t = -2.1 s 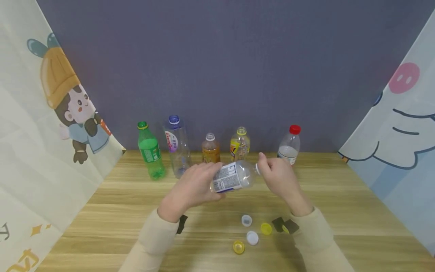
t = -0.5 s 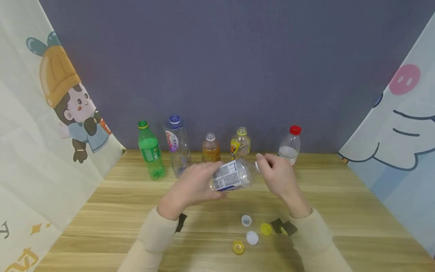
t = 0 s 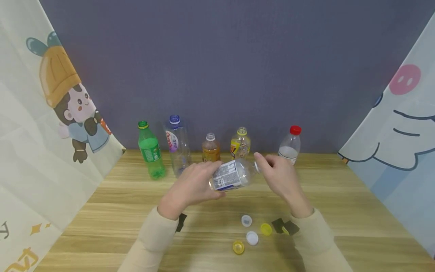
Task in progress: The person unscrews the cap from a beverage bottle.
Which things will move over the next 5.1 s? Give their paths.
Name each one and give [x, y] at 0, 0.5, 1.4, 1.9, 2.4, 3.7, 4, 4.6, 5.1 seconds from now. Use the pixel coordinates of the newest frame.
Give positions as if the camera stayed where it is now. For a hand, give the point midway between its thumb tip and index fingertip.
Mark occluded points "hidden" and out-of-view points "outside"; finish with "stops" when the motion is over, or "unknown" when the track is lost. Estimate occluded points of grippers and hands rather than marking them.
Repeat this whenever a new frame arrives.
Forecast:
white bottle cap: [259, 166] [260, 165] [260, 165] [260, 165] [258, 164] [258, 164] [257, 163] [261, 158] [263, 160]

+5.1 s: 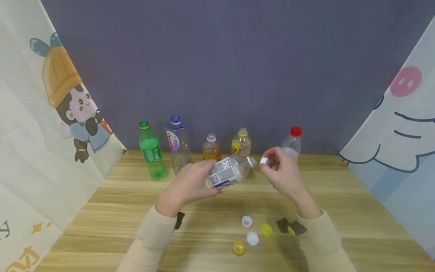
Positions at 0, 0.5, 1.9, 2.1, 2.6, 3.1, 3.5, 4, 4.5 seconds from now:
clear bottle with blue and white label: [228, 172] [225, 169] [228, 164] [238, 163] [257, 160] [272, 156] [279, 154] [280, 156] [279, 158]
white bottle cap: [264, 161] [260, 172] [267, 209] [269, 212] [271, 216] stops
left hand: [221, 181] [218, 180] [229, 172] [235, 171] [256, 167] [267, 164] [272, 164] [271, 165] [269, 166]
right hand: [266, 164] [261, 175] [269, 215] [272, 217] [276, 219] [292, 201] [304, 175] [308, 150] [301, 140]

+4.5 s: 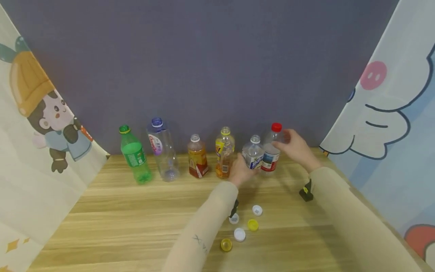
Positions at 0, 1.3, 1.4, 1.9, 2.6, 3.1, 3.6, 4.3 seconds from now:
clear water bottle with red and white label: [272, 150] [275, 153] [275, 154] [279, 158] [268, 159] [253, 162] [240, 163] [231, 166]
red bottle cap: [277, 127] [282, 132] [283, 133] [284, 135] [282, 132] [276, 136] [267, 140] [257, 145]
left hand: [253, 163] [256, 164] [257, 165] [255, 177] [260, 173] [251, 171] [238, 174] [224, 178]
right hand: [281, 136] [281, 139] [281, 139] [281, 143] [274, 145] [261, 147] [249, 149] [238, 155]

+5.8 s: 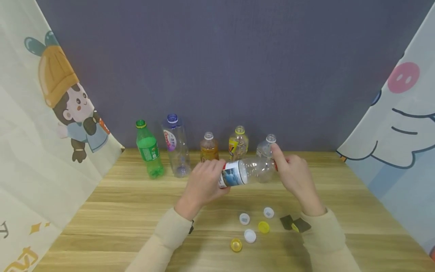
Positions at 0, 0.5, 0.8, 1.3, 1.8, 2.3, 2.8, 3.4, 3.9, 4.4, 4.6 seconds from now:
left hand: [229, 178] [232, 181] [235, 186] [228, 182] [229, 183] [226, 180] stops

